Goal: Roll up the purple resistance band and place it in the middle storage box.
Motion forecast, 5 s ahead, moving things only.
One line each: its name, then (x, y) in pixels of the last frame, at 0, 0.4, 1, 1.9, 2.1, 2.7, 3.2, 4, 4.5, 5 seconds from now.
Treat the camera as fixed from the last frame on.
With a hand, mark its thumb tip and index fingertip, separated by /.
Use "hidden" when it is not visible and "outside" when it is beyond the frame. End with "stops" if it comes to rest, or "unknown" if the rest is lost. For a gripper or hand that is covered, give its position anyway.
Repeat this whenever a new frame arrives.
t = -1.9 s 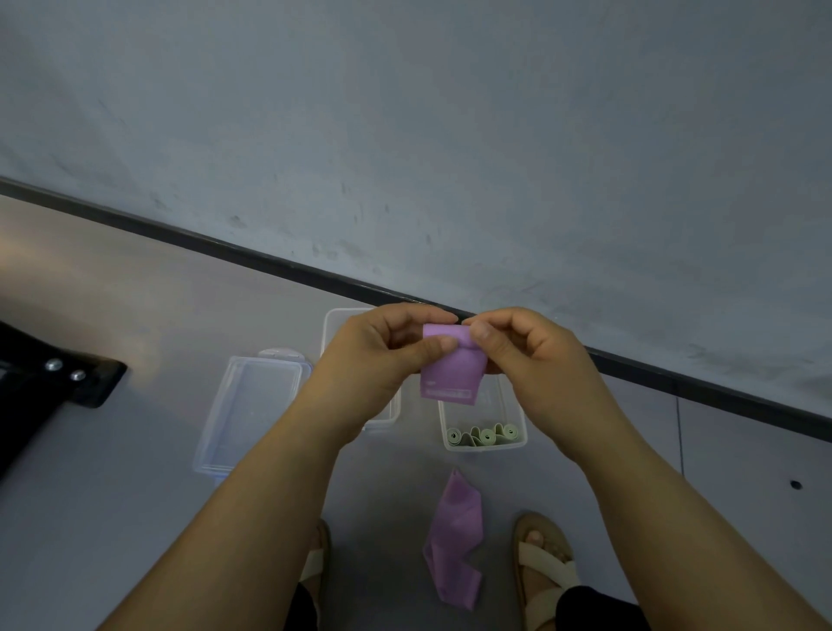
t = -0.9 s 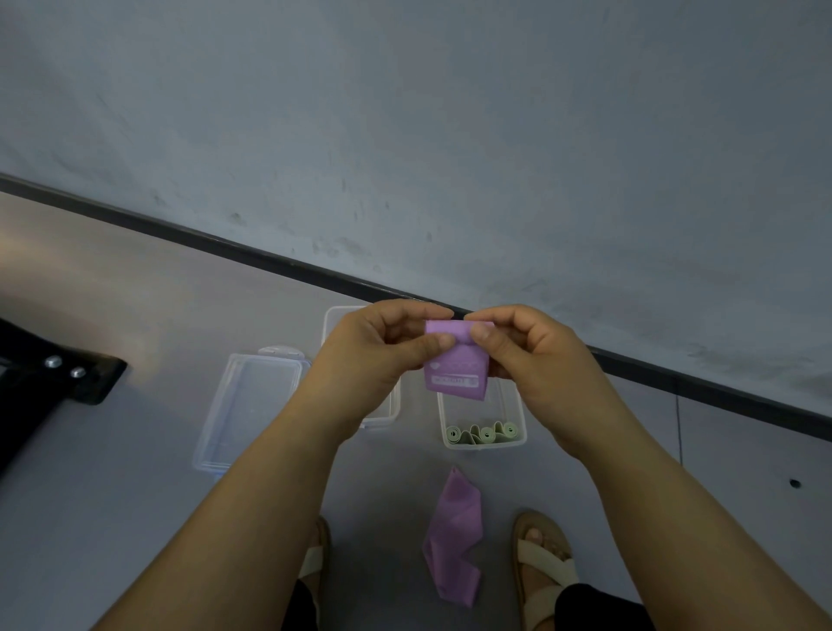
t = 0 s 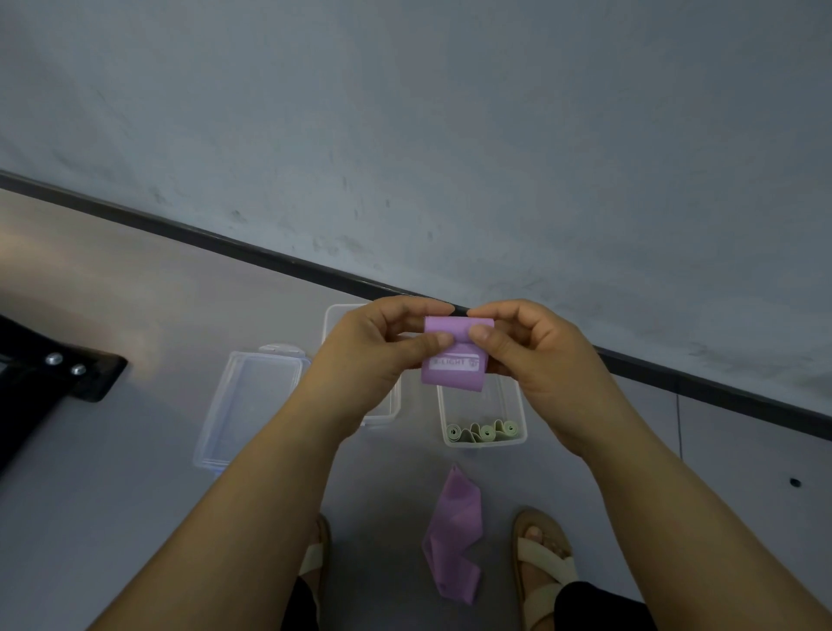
purple resistance band: (458, 350) (455, 347) (444, 331) (454, 353) (452, 358) (444, 369) (451, 370) (447, 378) (451, 335) (456, 346)
left hand: (446, 334)/(453, 307) (443, 322)/(450, 311) (433, 320)/(443, 312) (444, 347)/(460, 341) (443, 344)/(457, 341) (452, 367)/(452, 345) (444, 370)/(451, 352) (457, 369)/(450, 356) (443, 333)/(442, 320) (443, 330)/(445, 339)
right hand: (472, 324)/(468, 311) (467, 334)/(471, 311) (454, 343)/(464, 319) (435, 388)/(455, 304) (436, 393)/(453, 311) (430, 416)/(441, 315) (443, 410)/(446, 333) (436, 410)/(435, 342) (474, 312)/(450, 338) (470, 336)/(466, 327)

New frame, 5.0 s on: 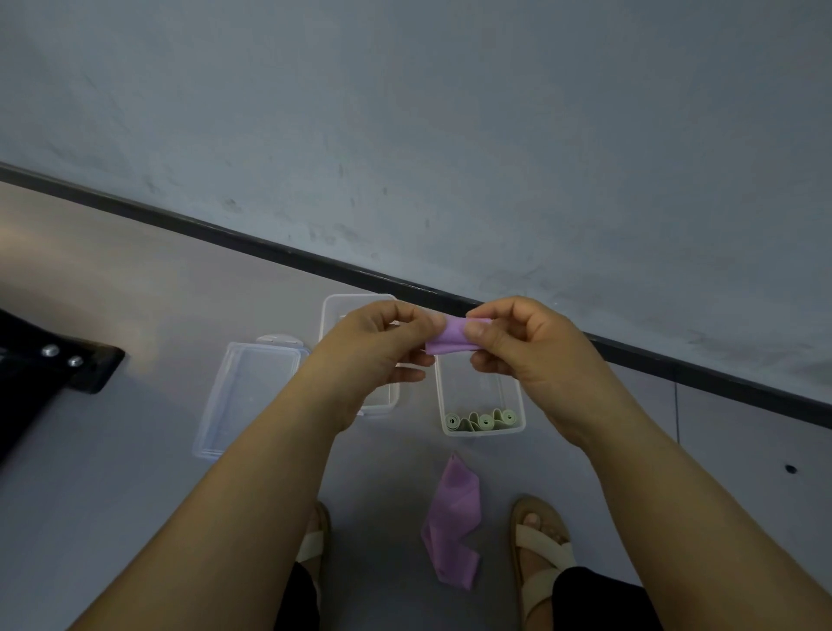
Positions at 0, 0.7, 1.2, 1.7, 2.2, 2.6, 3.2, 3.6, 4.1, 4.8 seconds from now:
purple resistance band: (454, 333) (452, 342) (442, 357) (388, 378) (374, 407) (359, 392) (351, 398) stops
left hand: (440, 317)/(443, 327) (445, 350)/(455, 326) (446, 364)/(443, 342) (398, 392)/(396, 372) (296, 400)/(298, 406) (313, 393)/(313, 399) (313, 395)/(315, 399) (313, 393)/(315, 398) (306, 397)/(316, 408) (383, 460)/(385, 469)
right hand: (468, 323)/(463, 314) (458, 347)/(452, 323) (447, 370)/(440, 338) (390, 379)/(390, 355) (373, 408)/(378, 396) (361, 389)/(359, 384) (352, 397)/(347, 396) (351, 396)/(347, 387) (349, 397)/(350, 396) (428, 467)/(424, 464)

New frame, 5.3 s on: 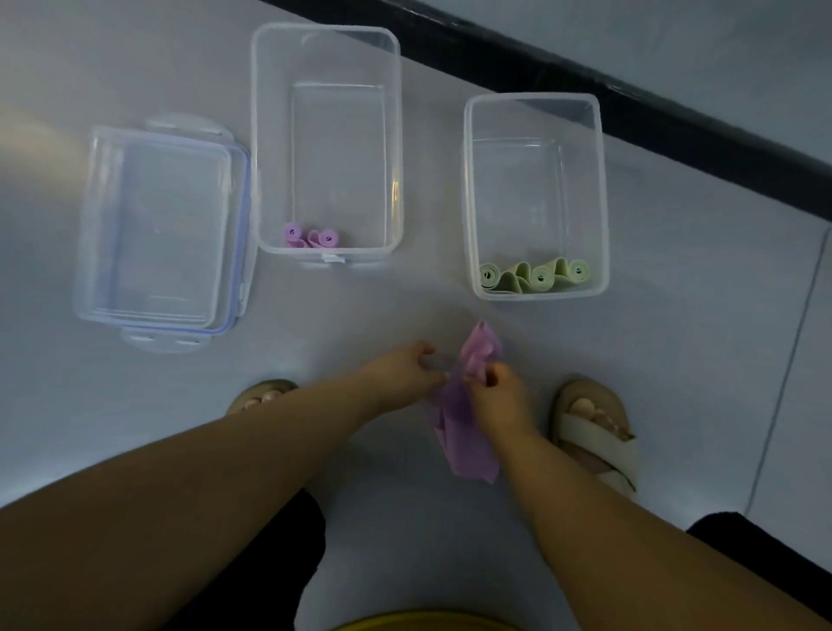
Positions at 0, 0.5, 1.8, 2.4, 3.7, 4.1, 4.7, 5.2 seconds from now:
purple resistance band: (468, 403) (487, 368) hidden hidden hidden hidden hidden hidden
left hand: (446, 373)/(431, 345) (494, 466)/(494, 390) unknown
right hand: (468, 370)/(468, 387) (519, 332)/(506, 358) unknown

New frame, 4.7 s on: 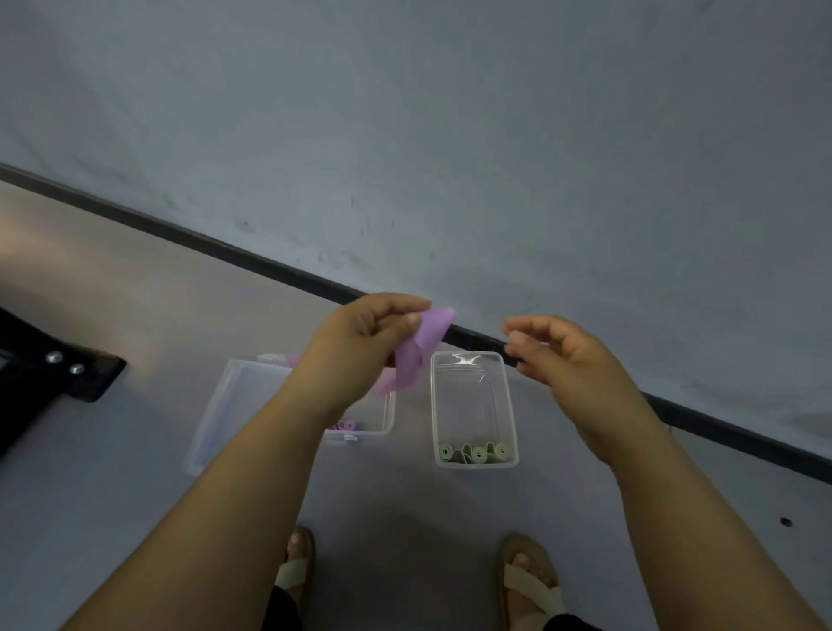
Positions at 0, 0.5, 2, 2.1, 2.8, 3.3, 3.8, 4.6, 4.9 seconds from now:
purple resistance band: (416, 349) (481, 407) (463, 383) (457, 397) (466, 385) (459, 388) (461, 389) (456, 385) (468, 393)
left hand: (411, 313)/(434, 300) (445, 332)/(470, 332) (464, 341)/(471, 336) (463, 341)/(467, 338) (472, 349)/(481, 340) (466, 344)/(476, 333) (464, 342)/(472, 334) (466, 343)/(473, 331) (471, 341)/(475, 332)
right hand: (508, 331)/(505, 322) (478, 338)/(474, 355) (482, 334)/(478, 337) (483, 336)/(478, 338) (494, 344)/(479, 343) (475, 336)/(466, 341) (480, 338)/(475, 331) stops

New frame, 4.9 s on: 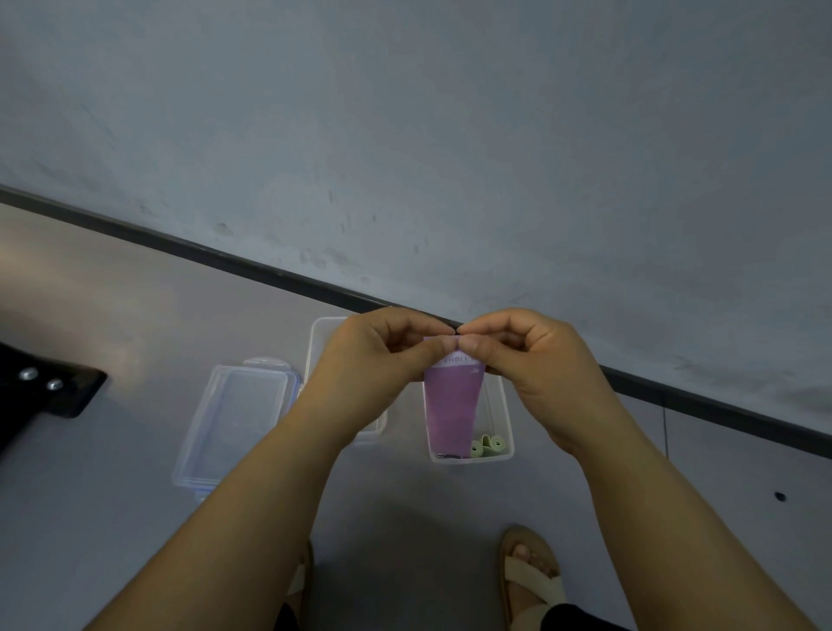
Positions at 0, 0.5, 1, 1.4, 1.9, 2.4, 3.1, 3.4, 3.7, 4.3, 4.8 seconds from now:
purple resistance band: (454, 390) (436, 382) (445, 383) (435, 382) (440, 379) (445, 385) (436, 380) (428, 377) (408, 412) (407, 430) (401, 438)
left hand: (454, 337)/(458, 327) (450, 342)/(454, 329) (449, 336)/(459, 331) (449, 342)/(453, 330) (450, 335)/(458, 327) (447, 340)/(450, 321) (442, 337)/(446, 321) (432, 339)/(442, 336) (419, 382)/(429, 386) (432, 420)/(437, 416) (442, 422)/(439, 418)
right hand: (459, 337)/(459, 330) (458, 332)/(453, 331) (457, 339)/(455, 330) (456, 334)/(448, 336) (457, 342)/(454, 331) (456, 338)/(454, 328) (457, 334)/(453, 331) (450, 354)/(446, 341) (420, 439)/(400, 341) (419, 472)/(394, 381) (421, 470)/(396, 380)

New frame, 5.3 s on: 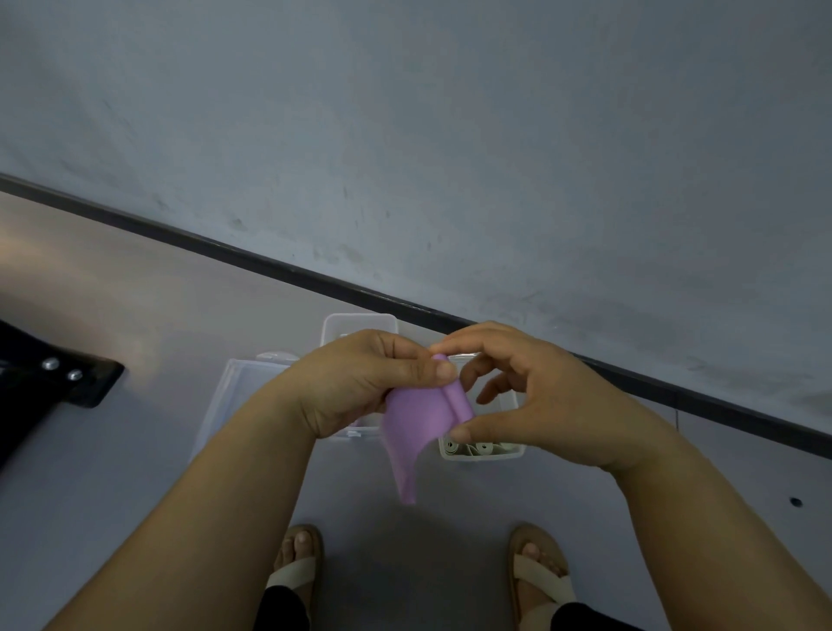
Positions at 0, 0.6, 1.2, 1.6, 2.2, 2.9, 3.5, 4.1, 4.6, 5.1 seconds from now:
purple resistance band: (422, 415) (441, 346) (458, 357) (450, 374) (451, 366) (459, 364) (447, 359) (453, 355) (457, 360) (450, 363)
left hand: (454, 376)/(458, 394) (438, 314)/(449, 309) (453, 324)/(459, 313) (455, 333)/(461, 314) (456, 327)/(463, 317) (459, 332)/(461, 310) (448, 337)/(455, 314) (451, 330)/(454, 313) (451, 337)/(453, 306) (451, 334)/(454, 319)
right hand: (443, 430)/(424, 350) (488, 297)/(461, 312) (470, 319)/(472, 311) (468, 320)/(462, 321) (464, 328)/(466, 319) (470, 324)/(469, 312) (470, 319)/(465, 317) (466, 336)/(470, 315) (471, 325)/(471, 314) (464, 334)/(466, 314)

